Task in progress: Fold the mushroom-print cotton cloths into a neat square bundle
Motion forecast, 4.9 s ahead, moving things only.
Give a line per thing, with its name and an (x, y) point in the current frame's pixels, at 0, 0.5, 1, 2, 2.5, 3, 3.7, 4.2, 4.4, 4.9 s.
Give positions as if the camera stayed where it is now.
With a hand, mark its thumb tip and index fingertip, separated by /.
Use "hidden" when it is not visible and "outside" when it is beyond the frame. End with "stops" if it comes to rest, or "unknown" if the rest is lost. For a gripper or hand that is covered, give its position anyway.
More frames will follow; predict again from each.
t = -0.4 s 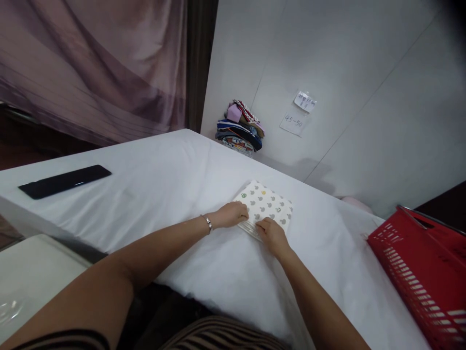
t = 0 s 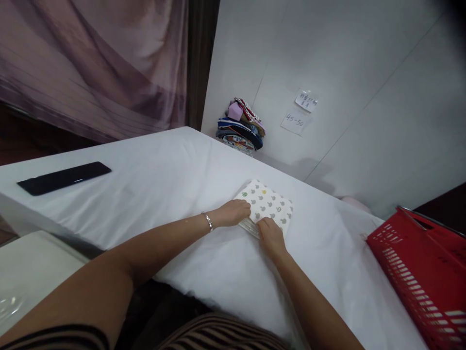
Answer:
left hand: (245, 214)/(244, 220) (243, 220)/(242, 223) (246, 237)/(257, 225) (247, 207)/(244, 194) (258, 199)/(254, 188) (256, 201)/(252, 189) (257, 200)/(253, 189) (269, 213)/(268, 208) (275, 244)/(279, 236) (278, 240)/(277, 239)
right hand: (259, 225)/(256, 228) (257, 229)/(252, 227) (261, 220)/(255, 218) (272, 211)/(278, 204) (271, 208)/(276, 202) (262, 193)/(266, 187) (256, 202)/(255, 197) (293, 247)/(290, 241) (287, 246)/(284, 244) (284, 243)/(281, 245)

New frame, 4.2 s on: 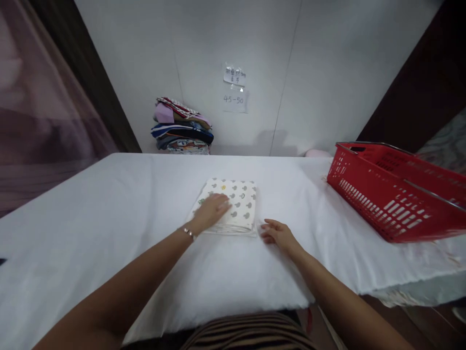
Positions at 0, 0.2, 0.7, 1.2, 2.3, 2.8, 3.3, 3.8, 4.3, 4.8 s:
folded mushroom-print cloth: (227, 204) (228, 203) (228, 203) (227, 204) (236, 209) stops
left hand: (231, 207)/(230, 201) (245, 233)/(247, 223) (246, 228)/(247, 227) (245, 229)/(248, 225) (233, 246)/(239, 235) (211, 245)/(212, 237) (210, 243)/(209, 242) (210, 245)/(209, 243) stops
right hand: (264, 225)/(262, 220) (258, 228)/(256, 226) (255, 226)/(253, 230) (254, 229)/(253, 226) (270, 218)/(272, 209) (250, 226)/(245, 224) (221, 234)/(219, 238) (226, 234)/(222, 239) (222, 242)/(220, 242) (224, 243)/(218, 240)

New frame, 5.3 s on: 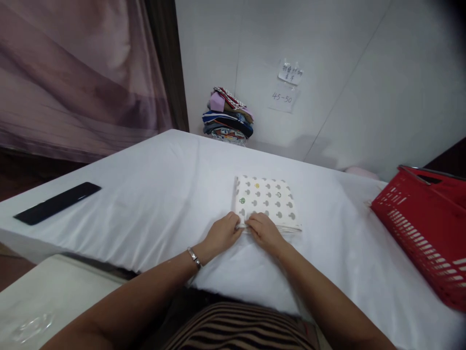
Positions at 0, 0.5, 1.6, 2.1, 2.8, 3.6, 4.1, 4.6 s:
folded mushroom-print cloth: (265, 202) (265, 202) (263, 204) (261, 205) (260, 204) (263, 204) (278, 204) (284, 200)
left hand: (240, 228)/(238, 227) (238, 226)/(237, 228) (255, 214)/(256, 204) (253, 218)/(254, 204) (252, 218)/(252, 204) (246, 201)/(243, 191) (264, 223)/(257, 211) (250, 202)/(256, 195)
right hand: (249, 227)/(244, 226) (249, 227)/(244, 226) (275, 212)/(271, 204) (259, 198)/(260, 188) (245, 182)/(248, 173) (286, 203)/(294, 196) (307, 196)/(312, 183) (294, 233)/(288, 223)

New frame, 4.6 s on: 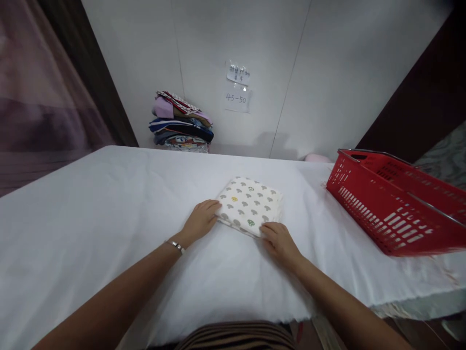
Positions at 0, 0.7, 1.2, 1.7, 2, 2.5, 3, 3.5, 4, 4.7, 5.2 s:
left hand: (216, 216)/(222, 207) (209, 214)/(217, 208) (236, 214)/(236, 201) (266, 215)/(265, 218) (274, 213)/(271, 216) (271, 214)/(271, 218) (278, 215)/(273, 218) (275, 213)/(274, 214) stops
right hand: (265, 237)/(258, 228) (270, 241)/(258, 231) (269, 243)/(258, 232) (282, 216)/(281, 219) (279, 216)/(279, 220) (279, 217)/(278, 220) (279, 217)/(278, 219) (280, 215)/(278, 218) (280, 215)/(276, 215) (281, 206)/(282, 209) (282, 197)/(285, 200)

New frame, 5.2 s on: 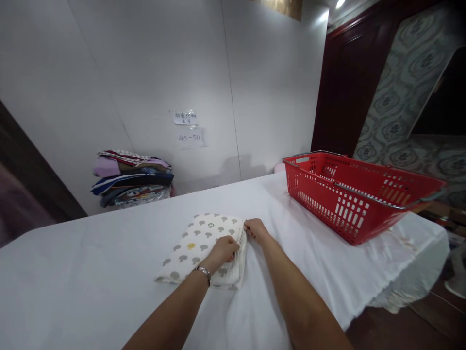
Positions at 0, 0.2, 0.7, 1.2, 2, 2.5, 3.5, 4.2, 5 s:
left hand: (237, 248)/(235, 248) (237, 247)/(234, 248) (236, 249)/(236, 248) (237, 250)/(239, 251) (238, 250)/(240, 251) (245, 259)/(241, 258) (259, 313)/(251, 272) (239, 301)/(236, 268) (180, 255)/(177, 248)
right hand: (245, 224)/(247, 227) (245, 223)/(248, 227) (245, 222)/(248, 227) (245, 223)/(248, 227) (247, 222)/(245, 218) (250, 222)/(245, 222) (238, 228)/(236, 220) (218, 247)/(219, 233) unknown

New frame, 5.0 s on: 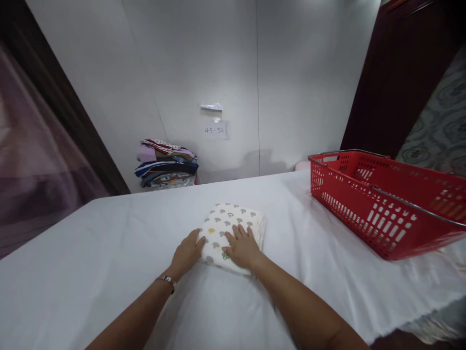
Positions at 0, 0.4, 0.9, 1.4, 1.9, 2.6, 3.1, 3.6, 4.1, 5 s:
folded mushroom-print cloth: (230, 236) (231, 238) (231, 239) (232, 239) (229, 236) (221, 252) (222, 251) (226, 250) (221, 250) (207, 247)
left hand: (202, 236)/(200, 230) (234, 214)/(232, 205) (236, 214)/(233, 205) (233, 213)/(229, 205) (219, 213)/(210, 211) (216, 225)/(213, 215) (216, 225)/(213, 215) (214, 247)/(213, 233) (212, 246)/(212, 233) (190, 232)/(183, 229)

